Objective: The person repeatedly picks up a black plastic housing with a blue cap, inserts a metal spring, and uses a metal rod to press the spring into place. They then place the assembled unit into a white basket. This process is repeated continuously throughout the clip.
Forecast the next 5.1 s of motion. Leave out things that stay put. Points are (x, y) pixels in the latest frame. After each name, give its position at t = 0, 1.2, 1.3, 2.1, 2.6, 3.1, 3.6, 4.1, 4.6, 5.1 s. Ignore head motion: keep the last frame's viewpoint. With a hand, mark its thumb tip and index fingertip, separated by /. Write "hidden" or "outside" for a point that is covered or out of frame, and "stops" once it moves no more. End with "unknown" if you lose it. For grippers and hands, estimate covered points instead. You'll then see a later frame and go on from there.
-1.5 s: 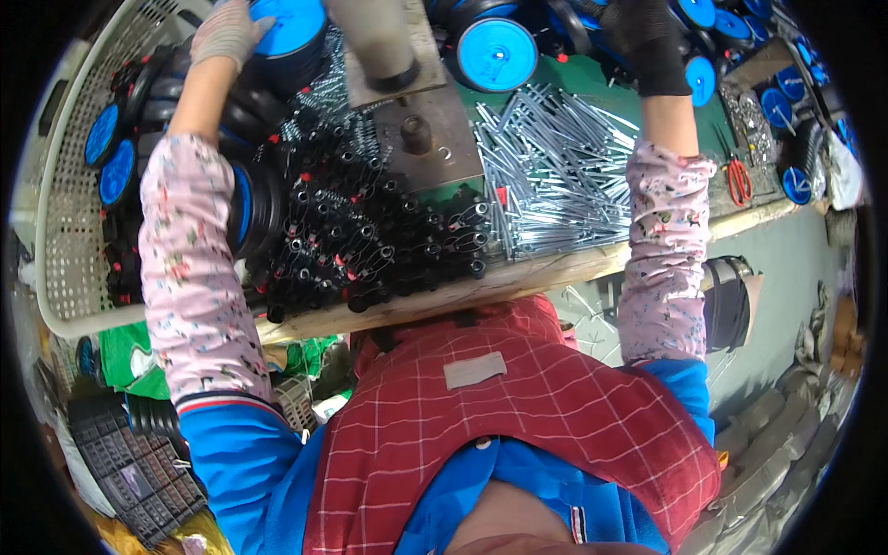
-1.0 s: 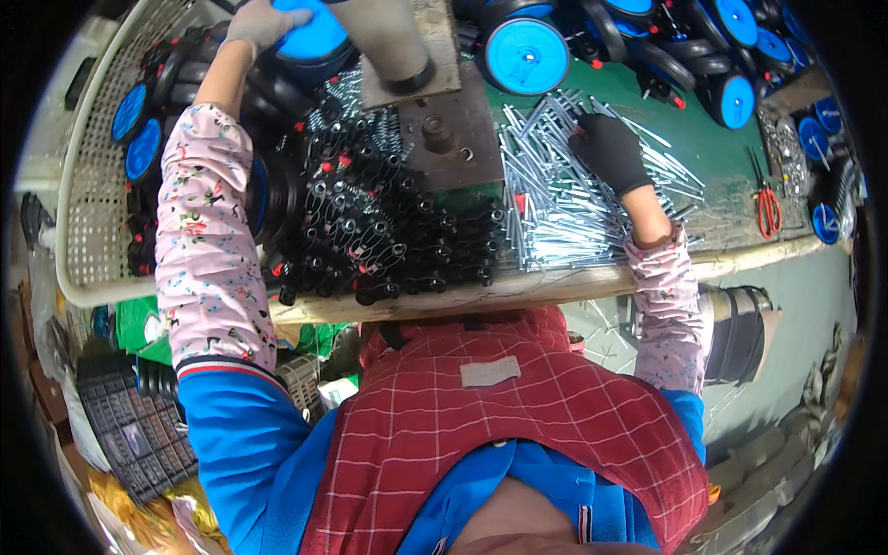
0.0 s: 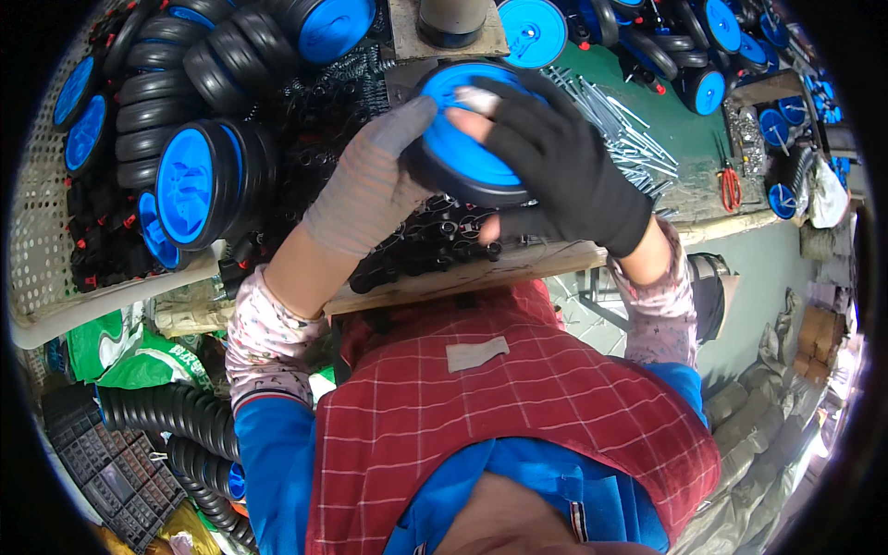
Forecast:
black wheel with blue hub: (479, 135) (503, 76) (484, 85) hidden hidden hidden hidden hidden hidden hidden
black wheel with blue hub: (189, 185) (189, 185) (189, 185) (166, 157) (463, 169) (557, 128) (565, 91) (563, 93) (539, 83) (488, 84)
metal axle rod: hidden hidden hidden hidden (527, 134) (526, 158) (555, 100) (539, 73) (500, 64) (414, 81)
black plastic housing with red tab: hidden hidden hidden hidden hidden hidden (469, 164) (517, 159) (438, 92) (441, 99)
left hand: (433, 104)/(469, 109) (452, 92)/(448, 104) (452, 108)/(444, 106) (218, 186)/(173, 186) (419, 150)/(431, 137) (493, 188)/(495, 167) (485, 202)/(473, 169) (525, 195)/(494, 144) (452, 101)/(449, 100) (455, 123)/(440, 103)
right hand: (488, 225)/(463, 115) (487, 104)/(515, 68) (468, 109)/(507, 62) (542, 98)/(550, 95) (516, 136)/(514, 101) (566, 174)/(574, 129) (577, 120)/(587, 105) (576, 113)/(578, 102) (565, 95)/(552, 91) (477, 109)/(515, 65)

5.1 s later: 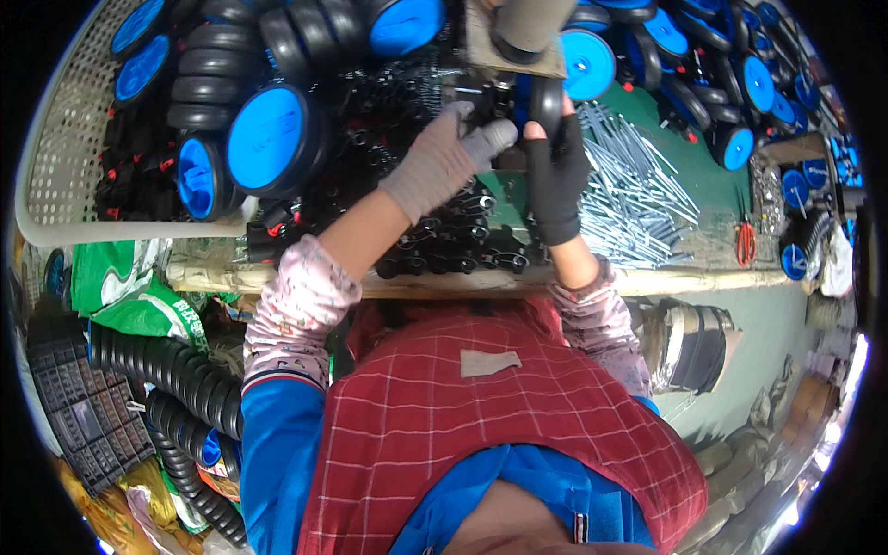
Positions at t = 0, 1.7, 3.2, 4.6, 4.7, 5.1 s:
black wheel with blue hub: (269, 139) (442, 164) (545, 106) hidden hidden hidden
black wheel with blue hub: (312, 143) (312, 143) (312, 143) (466, 171) (475, 181) (552, 172)
left hand: (506, 135)/(494, 116) (414, 155)/(416, 134) (513, 111)/(501, 122) (441, 156)/(441, 143) (449, 155)/(455, 149) (414, 161)/(393, 138)
right hand: (528, 126)/(567, 92) (474, 173)/(470, 160) (531, 127)/(564, 95) (514, 193)/(506, 158) (493, 225)/(481, 136) (569, 210)/(576, 159)

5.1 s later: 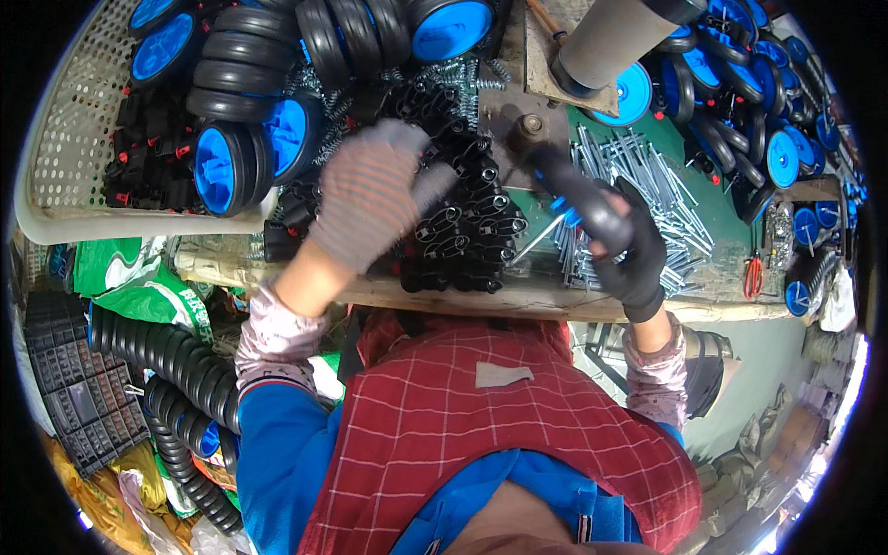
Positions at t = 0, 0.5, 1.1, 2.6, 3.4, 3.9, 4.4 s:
black wheel with blue hub: (579, 197) (598, 136) (602, 142) hidden hidden hidden hidden
black wheel with blue hub: (322, 43) (322, 43) (322, 43) (451, 152) (515, 203) (617, 163) (616, 143)
metal axle rod: (536, 240) (595, 114) (565, 126) hidden hidden hidden hidden
metal axle rod: hidden hidden hidden (602, 145) (599, 157) (596, 165) (580, 120)
black plastic housing with red tab: hidden (583, 207) (525, 119) hidden hidden hidden hidden
black plastic housing with red tab: hidden hidden hidden hidden hidden (358, 104) (523, 126)
left hand: (445, 178)/(423, 151) (571, 225)/(557, 183) (544, 128)/(527, 120) (380, 154)/(383, 121) (464, 173)/(500, 172) (365, 127)/(336, 103) (529, 132)/(516, 126)
right hand: (593, 238)/(606, 189) (642, 166)/(621, 139) (604, 154)/(614, 142) (588, 152)/(592, 142) (523, 281)/(514, 184) (629, 192)/(635, 175) (613, 164)/(616, 151)

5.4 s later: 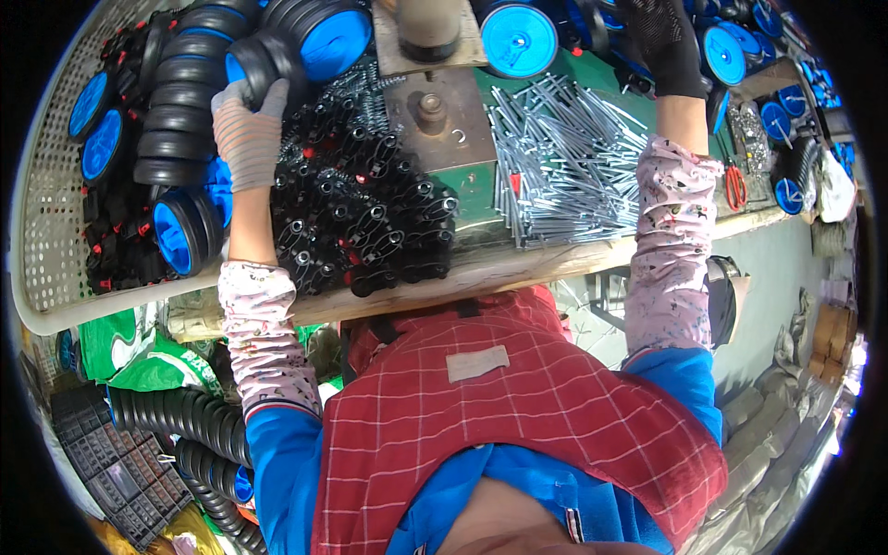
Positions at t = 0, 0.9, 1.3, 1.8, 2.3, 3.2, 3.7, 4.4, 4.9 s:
black wheel with blue hub: (250, 75) (425, 181) (510, 145) (539, 131) (520, 97) hidden hidden hidden hidden
black wheel with blue hub: (283, 62) (283, 62) (283, 62) (283, 62) (283, 62) (256, 79) (451, 172) (517, 124) (533, 104)
metal axle rod: hidden hidden (479, 205) (540, 151) (473, 94) hidden hidden hidden hidden
metal axle rod: hidden hidden hidden hidden hidden hidden (502, 146) (494, 179) (505, 98)
black plastic housing with red tab: hidden hidden hidden (264, 164) (434, 104) hidden hidden hidden hidden
black plastic housing with red tab: hidden hidden hidden hidden hidden hidden hidden (314, 123) (399, 115)
left hand: (283, 83)/(255, 88) (387, 170)/(410, 153) (335, 178)/(313, 153) (293, 191)/(276, 157) (450, 108)/(449, 120) (282, 90)/(248, 92) (407, 174)/(412, 150) (326, 124)/(303, 121) (416, 140)/(405, 125)
right hand: (607, 1)/outside (455, 212)/(436, 130) (530, 191)/(543, 130) (565, 139)/(561, 127) (522, 112)/(534, 94) (590, 37)/(576, 27) (523, 128)/(519, 107) (544, 164)/(555, 126) (555, 135)/(550, 111)

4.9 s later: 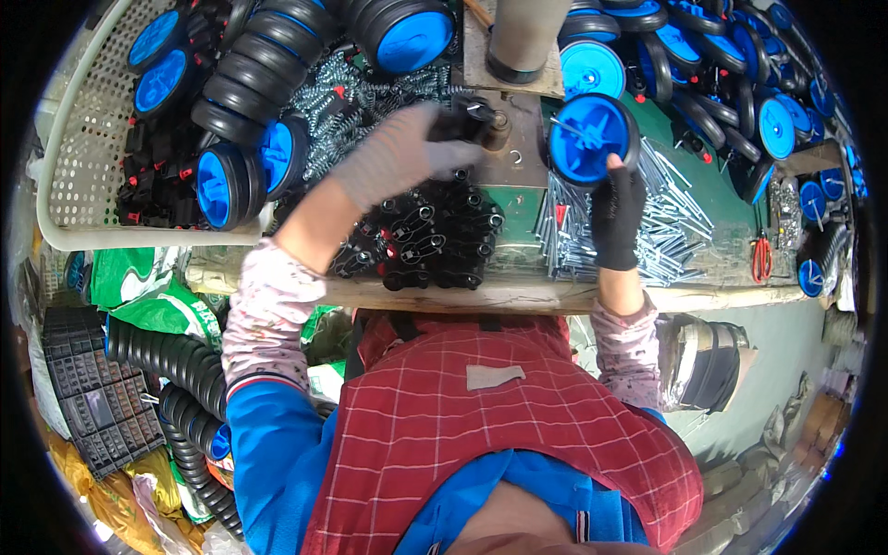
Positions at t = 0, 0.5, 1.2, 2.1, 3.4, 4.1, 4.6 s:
black wheel with blue hub: (592, 140) (560, 121) hidden hidden hidden hidden hidden
black wheel with blue hub: (413, 42) (413, 42) (422, 36) (482, 184) (590, 136) (556, 108) (619, 70)
metal axle rod: (566, 128) (524, 114) hidden hidden hidden hidden hidden
metal axle rod: hidden hidden hidden hidden (553, 120) (480, 93) hidden
black plastic housing with red tab: (463, 122) (498, 119) hidden hidden hidden hidden hidden
black plastic housing with red tab: hidden hidden hidden hidden (496, 130) (505, 124) (607, 82)
left hand: (477, 151)/(467, 133) (512, 124)/(510, 133) (411, 39)/outside (459, 185)/(458, 150) (497, 152)/(489, 146) (429, 100)/(431, 77) (407, 32)/(393, 1)
right hand: (605, 173)/(606, 149) (540, 146)/(577, 115) (658, 64)/(666, 47) (511, 211)/(511, 176) (595, 153)/(599, 137) (523, 152)/(574, 105) (654, 66)/(643, 65)

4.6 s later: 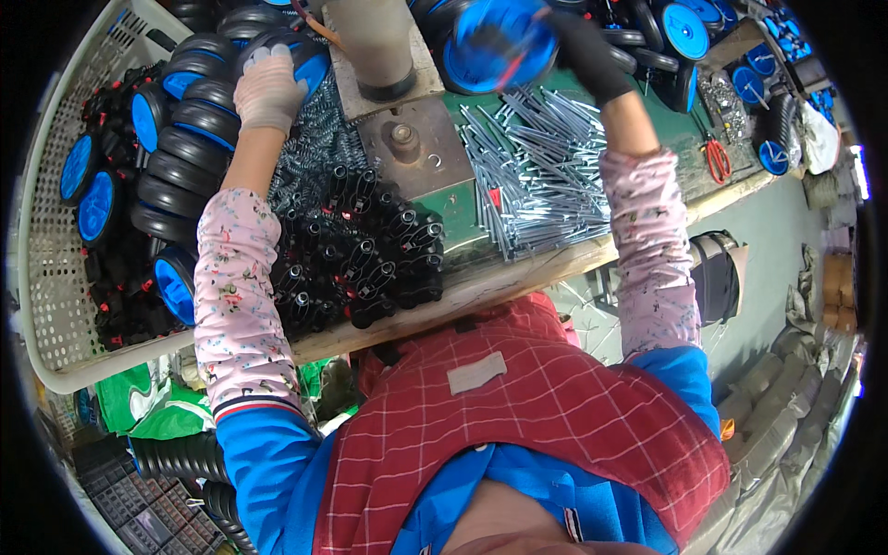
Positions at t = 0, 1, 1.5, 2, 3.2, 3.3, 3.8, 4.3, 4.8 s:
black wheel with blue hub: (296, 69) (422, 202) (423, 230) (508, 129) (477, 96) (501, 88) hidden hidden hidden
black wheel with blue hub: hidden (251, 114) (251, 114) (251, 114) (277, 74) (278, 73) (244, 45) (417, 202) (445, 195)
black plastic housing with red tab: hidden hidden hidden (335, 183) (443, 128) (460, 106) hidden hidden hidden
left hand: (300, 79)/(277, 55) (420, 212)/(399, 188) (415, 237)/(422, 208) (343, 207)/(319, 190) (311, 76)/(295, 59) (310, 72)/(296, 57) (213, 39)/(198, 34) (399, 221)/(386, 189) (415, 243)/(424, 222)
right hand: (538, 22)/(530, 25) (452, 206)/(438, 195) (450, 326)/(391, 231) (536, 145)/(532, 126) (486, 68)/(500, 60) (501, 47)/(511, 47) (534, 133)/(540, 130) (457, 198)/(452, 194) (502, 228)/(489, 166)

